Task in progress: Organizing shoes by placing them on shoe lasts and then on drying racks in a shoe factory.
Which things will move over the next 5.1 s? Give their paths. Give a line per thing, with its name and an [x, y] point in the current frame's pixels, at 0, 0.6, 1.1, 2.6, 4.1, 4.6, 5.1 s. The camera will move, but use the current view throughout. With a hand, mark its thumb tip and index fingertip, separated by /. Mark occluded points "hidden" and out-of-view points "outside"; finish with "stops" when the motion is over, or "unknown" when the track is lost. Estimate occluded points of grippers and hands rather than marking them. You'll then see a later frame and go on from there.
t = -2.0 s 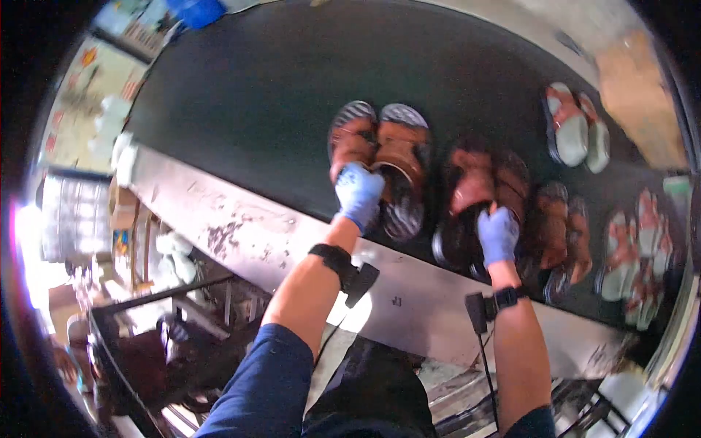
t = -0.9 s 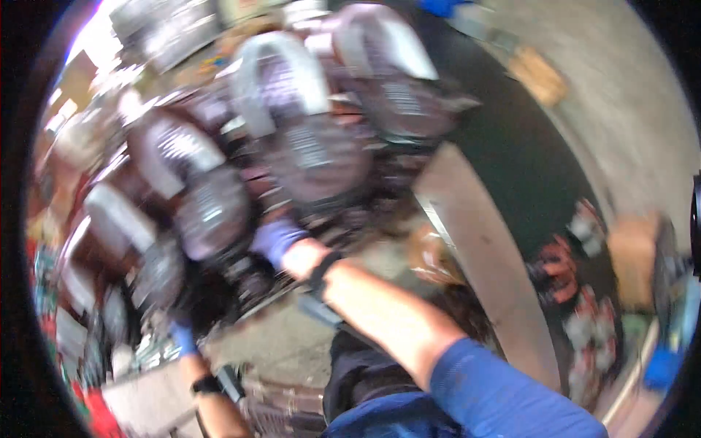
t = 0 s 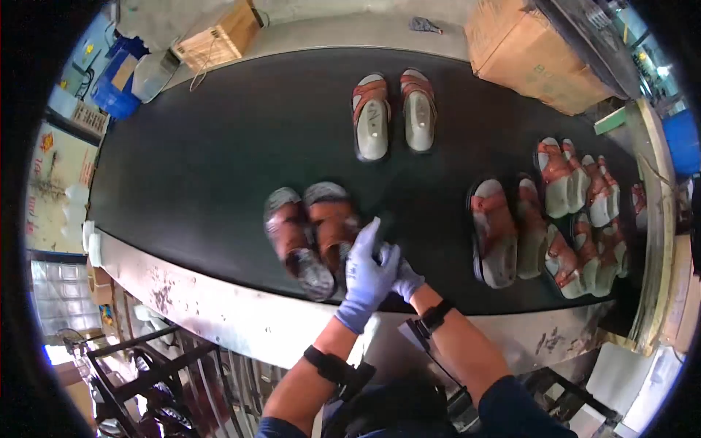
pair of brown sandals: [313, 237] [313, 237] [313, 237] [313, 237] outside outside hidden
brown sandal: [370, 104] [371, 111] [363, 245] [363, 245] [298, 433] outside hidden
brown sandal: [417, 99] [410, 106] [409, 254] [409, 254] [286, 408] outside hidden
gray shoe last: [371, 128] [374, 132] [367, 362] hidden hidden hidden hidden
gray shoe last: [419, 120] [411, 126] [406, 368] hidden hidden hidden hidden
left hand: [396, 252]/[383, 224] [380, 147]/[356, 114] [359, 381]/[355, 349] outside outside outside outside
right hand: [364, 267]/[362, 246] [402, 131]/[425, 104] [401, 387]/[417, 366] outside [314, 420]/[304, 412] outside outside

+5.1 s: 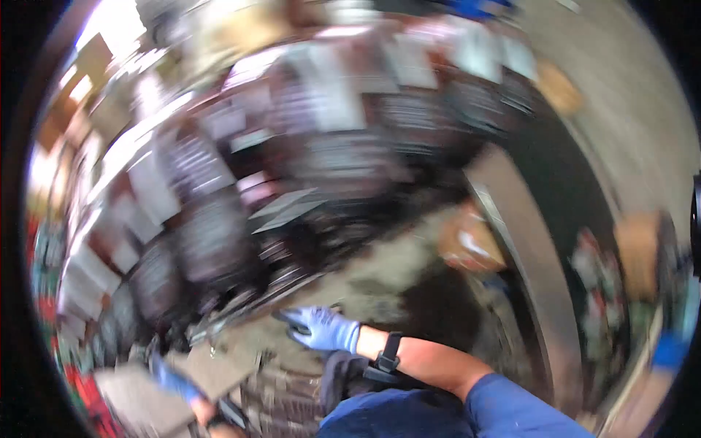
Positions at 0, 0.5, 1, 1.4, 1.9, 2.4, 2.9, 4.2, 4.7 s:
brown sandal: [587, 269] [587, 269] [575, 234] [555, 230] [528, 164] stops
brown sandal: [595, 284] [595, 284] [588, 253] [571, 250] [545, 187] stops
gray shoe last: [585, 282] [585, 282] [568, 246] [560, 236] [524, 339] hidden hidden hidden hidden
gray shoe last: [591, 295] [591, 295] [573, 264] [558, 261] [509, 364] hidden hidden hidden hidden
brown sandal: [592, 285] [592, 285] [592, 285] [592, 285] [592, 285] [592, 285] [591, 261] [554, 223] [543, 202]
brown sandal: [599, 298] [599, 298] [599, 298] [599, 298] [599, 298] [599, 298] [599, 291] [571, 244] [563, 231]
gray shoe last: hidden [592, 302] [592, 302] [592, 302] [592, 302] [592, 302] [588, 269] [549, 245] [493, 319]
gray shoe last: hidden [596, 312] [596, 312] [596, 312] [596, 312] [596, 312] [595, 305] [559, 259] [504, 349]
left hand: [163, 350]/[161, 346] [521, 282]/[522, 266] [573, 251]/[574, 227] [557, 243]/[560, 222] [520, 337]/[516, 332] [514, 409]/[515, 405] [578, 287]/[590, 272] [543, 254]/[542, 238] [489, 320]/[482, 313]
right hand: [294, 327]/[283, 307] [535, 321]/[537, 318] [576, 263]/[588, 265] [558, 256]/[570, 263] [506, 367]/[501, 363] [491, 421]/[487, 421] [584, 315]/[597, 316] [548, 261]/[556, 271] [493, 350]/[490, 349]

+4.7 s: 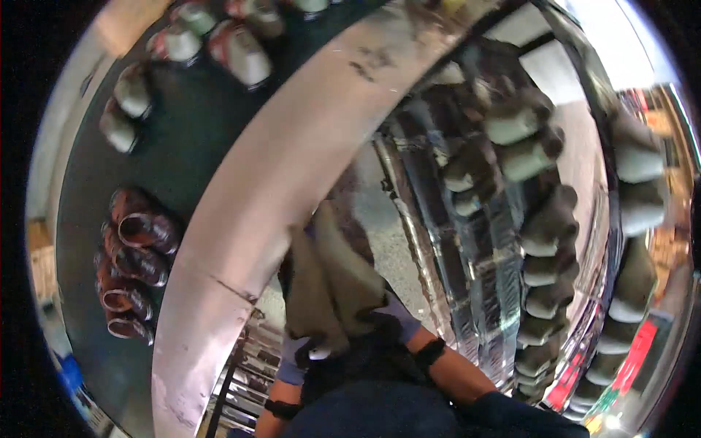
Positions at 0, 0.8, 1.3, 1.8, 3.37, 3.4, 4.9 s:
brown sandal: [114, 118] [114, 118] [106, 125] [143, 207] [152, 221] stops
brown sandal: [131, 81] [131, 81] [117, 94] [164, 164] [166, 179] stops
gray shoe last: [119, 131] [119, 131] [118, 145] [169, 240] hidden hidden hidden
gray shoe last: [134, 94] [134, 94] [123, 112] [189, 195] hidden hidden hidden
brown sandal: [232, 46] [232, 46] [232, 46] [232, 46] [193, 54] [192, 52] hidden
brown sandal: outside outside outside outside [206, 14] [210, 16] hidden
gray shoe last: [249, 62] [249, 62] [249, 62] [249, 62] [210, 92] [209, 93] hidden
gray shoe last: [257, 16] [257, 16] [257, 16] [257, 16] [237, 37] [241, 41] hidden
left hand: [318, 330]/[309, 311] [389, 224]/[393, 195] [116, 130]/[101, 136] [199, 254]/[164, 251] [215, 83]/[186, 73] [215, 78]/[188, 67] [492, 319]/[489, 311]
right hand: [360, 313]/[355, 291] [420, 242]/[426, 223] [117, 119]/[126, 83] [213, 226]/[211, 177] [235, 53]/[251, 24] [235, 45]/[252, 20] [486, 332]/[491, 326]

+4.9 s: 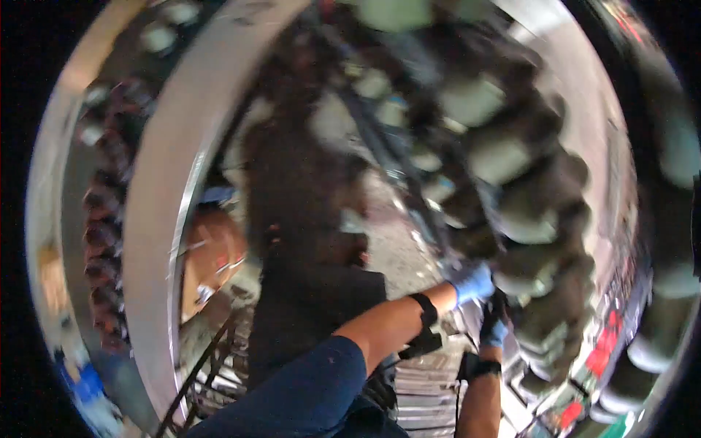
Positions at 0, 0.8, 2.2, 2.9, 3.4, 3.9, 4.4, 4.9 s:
brown sandal: hidden [103, 345] [439, 428] hidden hidden hidden hidden hidden
brown sandal: hidden [102, 325] [408, 414] hidden hidden hidden hidden hidden
brown sandal: hidden [102, 300] [347, 399] hidden hidden hidden hidden hidden
brown sandal: hidden [88, 278] [328, 416] hidden hidden hidden hidden hidden
brown sandal: [102, 232] [102, 232] [102, 232] [102, 232] [94, 285] [197, 356] hidden hidden
brown sandal: [104, 194] [104, 194] [104, 194] [104, 194] [99, 250] [186, 316] hidden hidden
brown sandal: hidden [64, 216] [64, 216] [64, 216] [76, 221] [140, 310] hidden hidden
brown sandal: hidden [55, 201] [55, 201] [55, 201] [63, 183] [112, 299] hidden hidden
left hand: [485, 293]/[481, 281] [118, 335]/[112, 352] [427, 420]/[435, 412] [311, 412]/[308, 414] [98, 263]/[97, 286] [201, 372]/[208, 375] [326, 419]/[334, 418] [97, 305]/[92, 306]
right hand: [487, 310]/[492, 300] [108, 319]/[91, 286] [327, 423]/[323, 421] [262, 383]/[253, 378] [101, 203]/[96, 163] [150, 267]/[144, 264] [268, 423]/[263, 429] [85, 247]/[83, 238]

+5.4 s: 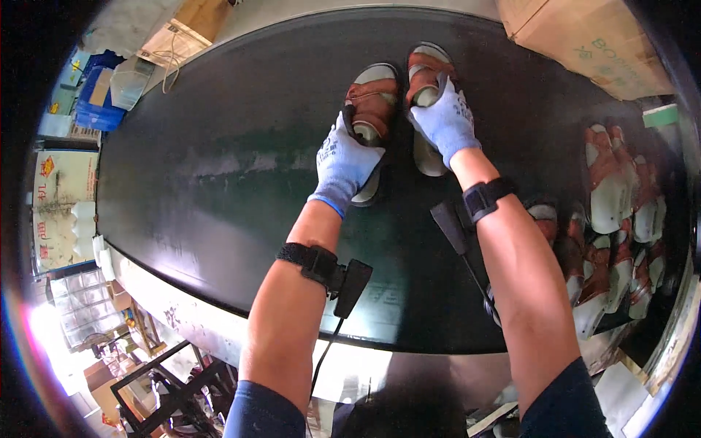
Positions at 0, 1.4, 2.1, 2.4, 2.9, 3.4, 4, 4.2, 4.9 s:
brown sandal: [371, 104] [323, 305] [323, 305] [316, 262] [260, 393] hidden hidden hidden hidden
brown sandal: [429, 79] [383, 318] [383, 318] [374, 275] [283, 393] hidden hidden hidden hidden
gray shoe last: [366, 148] outside hidden hidden hidden hidden hidden hidden hidden
gray shoe last: [428, 126] outside hidden hidden hidden hidden hidden hidden hidden
brown sandal: [481, 217] [481, 217] [481, 217] [481, 217] [481, 217] [481, 217] [464, 226] [445, 169] [374, 310]
brown sandal: [529, 229] [529, 229] [529, 229] [529, 229] [529, 229] [529, 229] [514, 242] [497, 190] [433, 318]
gray shoe last: [469, 267] [469, 267] [469, 267] [469, 267] [469, 267] [469, 267] [454, 266] [426, 220] [411, 408]
gray shoe last: [516, 273] [516, 273] [516, 273] [516, 273] [516, 273] [516, 273] [491, 275] [476, 232] [422, 414]
left hand: [378, 149]/[347, 110] outside outside [357, 285]/[327, 266] [275, 399]/[274, 395] [214, 368]/[215, 366] [469, 283]/[446, 233] [443, 221]/[423, 166] [400, 428]/[403, 410]
right hand: [414, 109]/[446, 78] outside outside [404, 435]/[408, 425] [415, 422]/[419, 411] [420, 428]/[424, 419] [483, 284]/[530, 262] [468, 226]/[511, 199] [417, 429]/[416, 420]

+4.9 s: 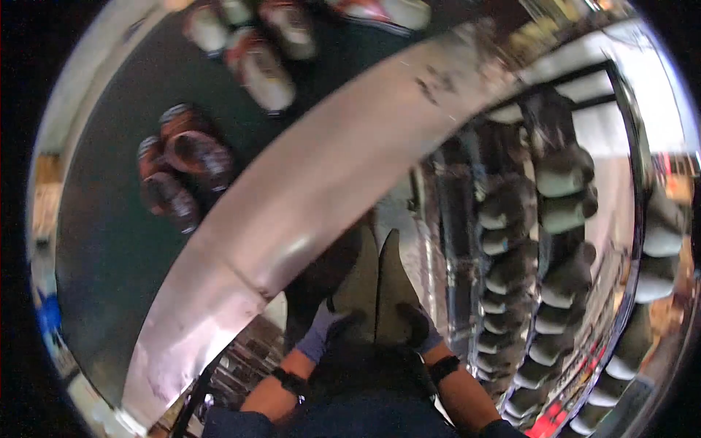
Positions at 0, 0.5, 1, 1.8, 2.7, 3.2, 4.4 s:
brown sandal: [166, 184] [166, 184] [166, 184] [268, 378] hidden hidden hidden
brown sandal: [197, 148] [197, 148] [197, 148] [280, 358] hidden hidden hidden
brown sandal: [252, 60] [252, 60] [252, 60] [252, 60] [252, 60] [188, 70] [174, 157]
brown sandal: [283, 19] [283, 19] [283, 19] [283, 19] [283, 19] [225, 35] [206, 117]
gray shoe last: [268, 82] [268, 82] [268, 82] [268, 82] [268, 82] [198, 99] hidden
gray shoe last: [295, 35] [295, 35] [295, 35] [295, 35] [295, 35] [251, 59] hidden
left hand: [356, 314]/[351, 295] [471, 222]/[470, 211] [331, 268]/[317, 243] [286, 377]/[278, 375] [240, 159]/[204, 143] [215, 98]/[187, 90] [462, 280]/[458, 275]
right hand: [401, 307]/[395, 300] [462, 248]/[468, 241] [361, 245]/[363, 210] [311, 168]/[298, 144] [279, 121]/[291, 83] [244, 69]/[259, 35] [452, 299]/[454, 296]

